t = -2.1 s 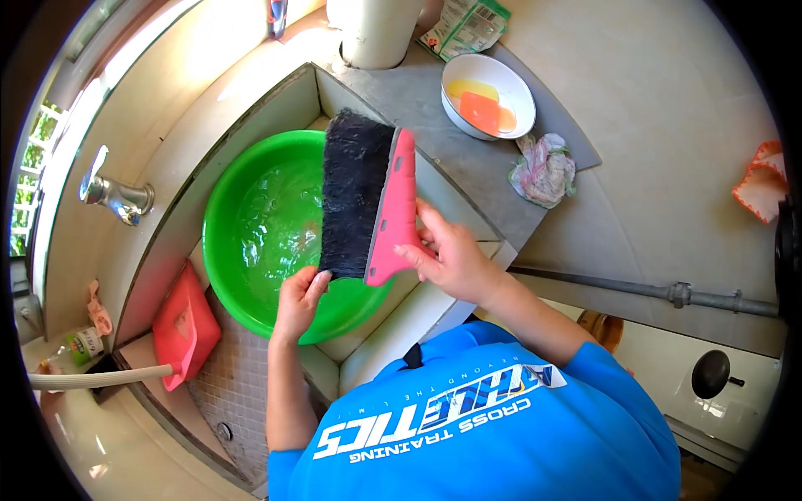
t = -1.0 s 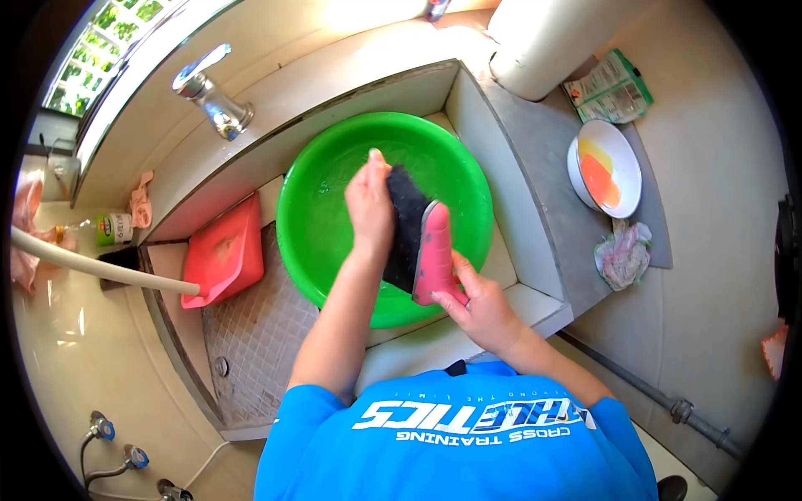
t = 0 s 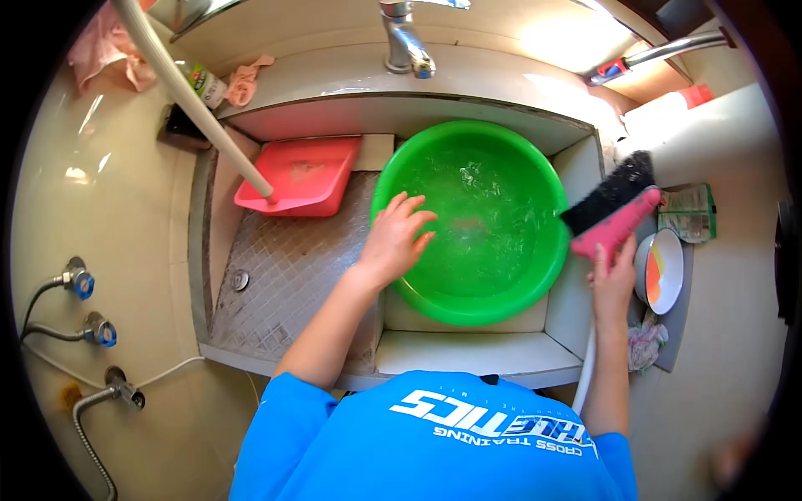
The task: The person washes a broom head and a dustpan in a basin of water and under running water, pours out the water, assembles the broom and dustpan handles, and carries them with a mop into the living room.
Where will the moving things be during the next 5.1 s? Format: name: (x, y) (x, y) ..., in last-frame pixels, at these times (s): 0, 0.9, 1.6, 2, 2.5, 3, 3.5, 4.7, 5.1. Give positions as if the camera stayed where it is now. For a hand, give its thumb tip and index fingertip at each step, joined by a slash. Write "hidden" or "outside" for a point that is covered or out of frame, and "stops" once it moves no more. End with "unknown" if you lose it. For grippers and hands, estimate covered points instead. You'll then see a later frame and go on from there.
pink broom with black bristles and white handle: (615, 225) (583, 216) stops
pink dustpan with long white handle: (299, 177) (300, 212) (418, 254) (426, 252) (428, 251) (429, 252) (424, 260) (427, 236) (440, 237)
left hand: (428, 233)/(428, 213) (244, 148)/(247, 169) (422, 211)/(411, 255) (513, 208)/(484, 230) (487, 193)/(464, 214) (489, 194)/(466, 216) (483, 182)/(463, 206) (490, 194)/(465, 211) (499, 207)/(477, 227)
right hand: (602, 245)/(627, 225) (570, 279)/(592, 247) (511, 257)/(515, 231) (429, 230)/(427, 230) (466, 216)/(465, 213) (477, 215)/(478, 200) (442, 201)/(452, 179) (469, 235)/(469, 225) (408, 263)/(404, 244)

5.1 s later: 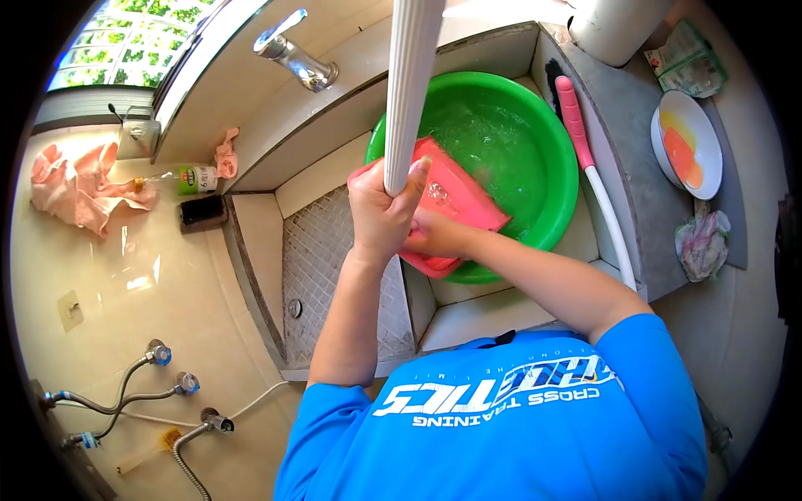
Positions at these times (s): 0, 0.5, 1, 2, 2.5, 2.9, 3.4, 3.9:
pink dustpan with long white handle: (441, 204) (431, 226) (428, 222) (401, 232) (391, 232) (381, 235) (375, 222) (390, 233)
left hand: (422, 163)/(410, 192) (425, 158)/(411, 187) (418, 159)/(419, 167) (332, 178)/(331, 213) (307, 184)/(304, 224) (320, 187)/(314, 227) (336, 191)/(325, 229) (375, 173)/(371, 198)
right hand: (389, 246)/(389, 229) (473, 209)/(473, 197) (501, 226)/(504, 220) (457, 220)/(460, 229) (461, 243)/(449, 229) (495, 227)/(486, 222) (395, 236)/(387, 192) (478, 227)/(483, 191)

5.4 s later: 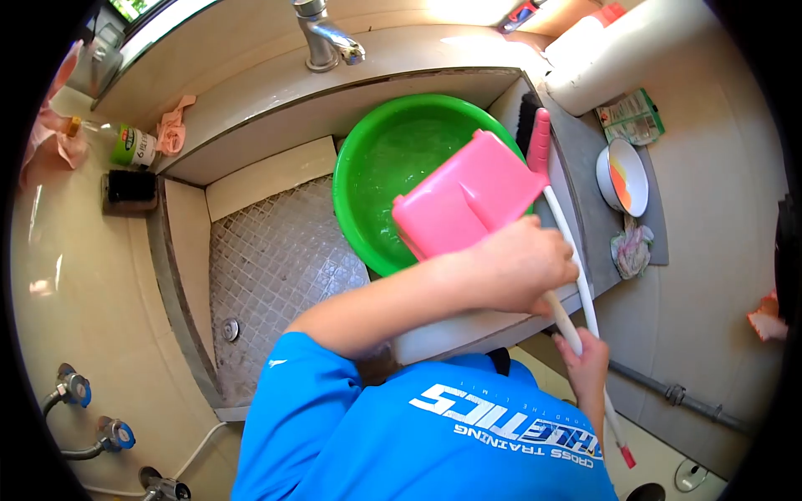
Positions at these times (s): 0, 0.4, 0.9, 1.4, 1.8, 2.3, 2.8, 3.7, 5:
pink broom with black bristles and white handle: (540, 144) (540, 144) (540, 144) (540, 144) (540, 144) (540, 144) (540, 144) (540, 144) (463, 136)
pink dustpan with long white handle: (469, 200) (456, 207) (476, 221) (507, 232) (489, 230) (488, 208) (516, 181) (563, 135) (541, 164)
green plastic basin: (429, 185) (429, 185) (429, 185) (429, 185) (429, 185) (429, 185) (426, 194) (428, 200) (443, 169)
left hand: (555, 297)/(552, 278) (407, 158)/(400, 146) (464, 172)/(482, 163) (427, 187)/(414, 167) (462, 129)/(495, 148) (431, 193)/(432, 179) (351, 171)/(335, 157) (365, 177)/(356, 163) (499, 181)/(494, 170)
right hand: (555, 341)/(563, 346) (558, 346)/(569, 350) (547, 358)/(551, 359) (585, 349)/(591, 350) (573, 336)/(580, 337) (570, 325)/(578, 328) (608, 324)/(612, 335) (636, 325)/(630, 331) (587, 339)/(589, 326)

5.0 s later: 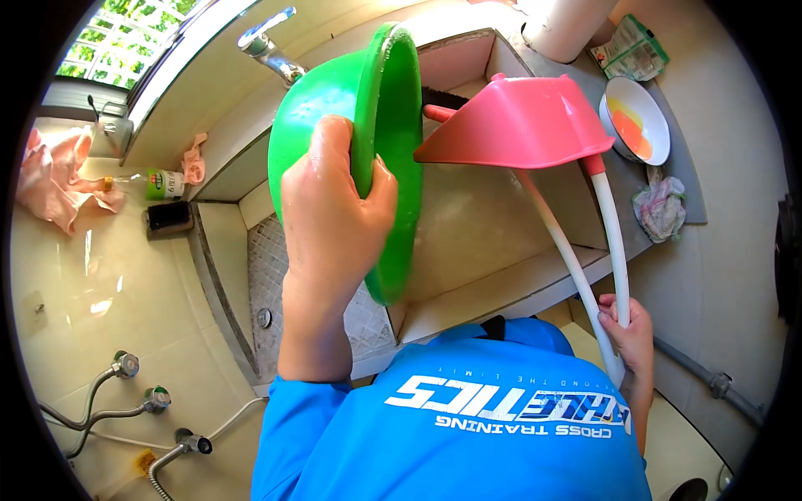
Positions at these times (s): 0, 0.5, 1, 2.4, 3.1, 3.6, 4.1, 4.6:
pink broom with black bristles and white handle: (441, 113) (446, 112) (451, 111) (343, 184) (343, 191) (343, 252) stops
pink dustpan with long white handle: (524, 123) (530, 122) (535, 130) (473, 130) (377, 129) (318, 197) (281, 217) (274, 232)
green plastic basin: (351, 160) (349, 140) (349, 155) (430, 176) stops
left hand: (375, 161)/(355, 154) (393, 174)/(381, 163) (362, 181)/(343, 181) (271, 65)/(231, 58) (244, 63)/(234, 62) (284, 165)/(305, 129) (267, 231)/(241, 173) (271, 234)/(241, 204)
right hand: (600, 317)/(605, 302) (600, 318)/(608, 312) (585, 328)/(605, 323) (576, 306)/(579, 313) (516, 261)/(532, 261) (508, 310)/(522, 299) (506, 326)/(510, 302) (463, 367)/(465, 353)

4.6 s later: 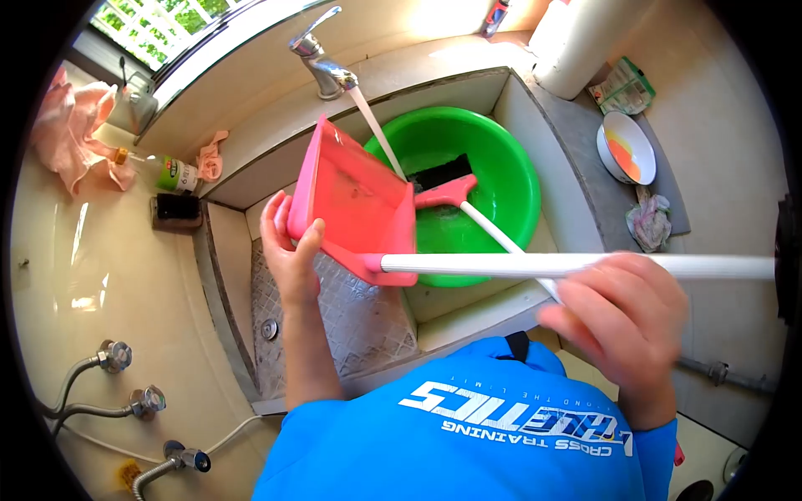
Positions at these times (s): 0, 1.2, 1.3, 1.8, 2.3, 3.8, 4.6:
pink broom with black bristles and white handle: (446, 193) (446, 193) (446, 193) (446, 193) (446, 193) (464, 201) (461, 215)
pink dustpan with long white handle: (355, 204) (353, 176) (367, 181) (380, 172) (388, 178) (397, 277) (396, 292)
left hand: (320, 222)/(283, 192) (393, 210)/(393, 201) (425, 232)/(433, 227) (446, 183)/(447, 157) (390, 201)/(390, 166) (374, 146)/(390, 216) (353, 155)/(366, 236)
right hand: (557, 307)/(569, 282) (500, 143)/(518, 181) (492, 158)/(513, 189) (501, 171)/(522, 199) (519, 171)/(536, 196) (582, 285)/(581, 268) (570, 277)/(569, 270)

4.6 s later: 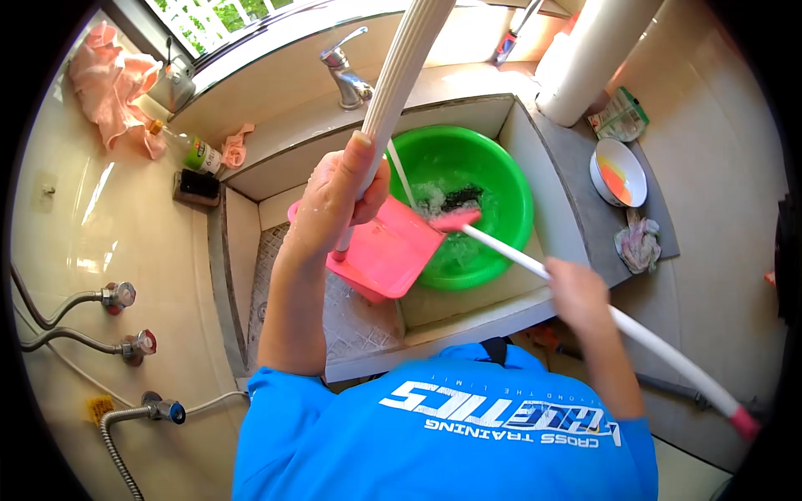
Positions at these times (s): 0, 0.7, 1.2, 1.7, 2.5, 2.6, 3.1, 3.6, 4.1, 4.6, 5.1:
pink broom with black bristles and white handle: (455, 222) (470, 205) (436, 206) (443, 198) (449, 186) (449, 187) (442, 197) stops
pink dustpan with long white handle: (380, 244) (346, 238) (336, 229) (345, 223) (383, 228) (377, 224) (361, 228) (426, 242) (504, 278) (595, 378) (622, 425)
left hand: (359, 133)/(363, 203) (324, 144)/(340, 207) (332, 148)/(338, 205) (335, 135)/(344, 194) (428, 198)/(418, 236) (441, 208)/(433, 241) (512, 280)/(482, 272) (372, 90)/(364, 79) (390, 187)/(382, 173) (478, 282)/(472, 269) (505, 329)/(498, 316)
right hand: (550, 282)/(550, 276) (600, 313)/(600, 326) (540, 294)/(548, 302) (552, 277)/(562, 289) (549, 295)/(553, 286) (548, 298)/(551, 286) (656, 245)/(607, 247) (752, 314)/(724, 343) unknown

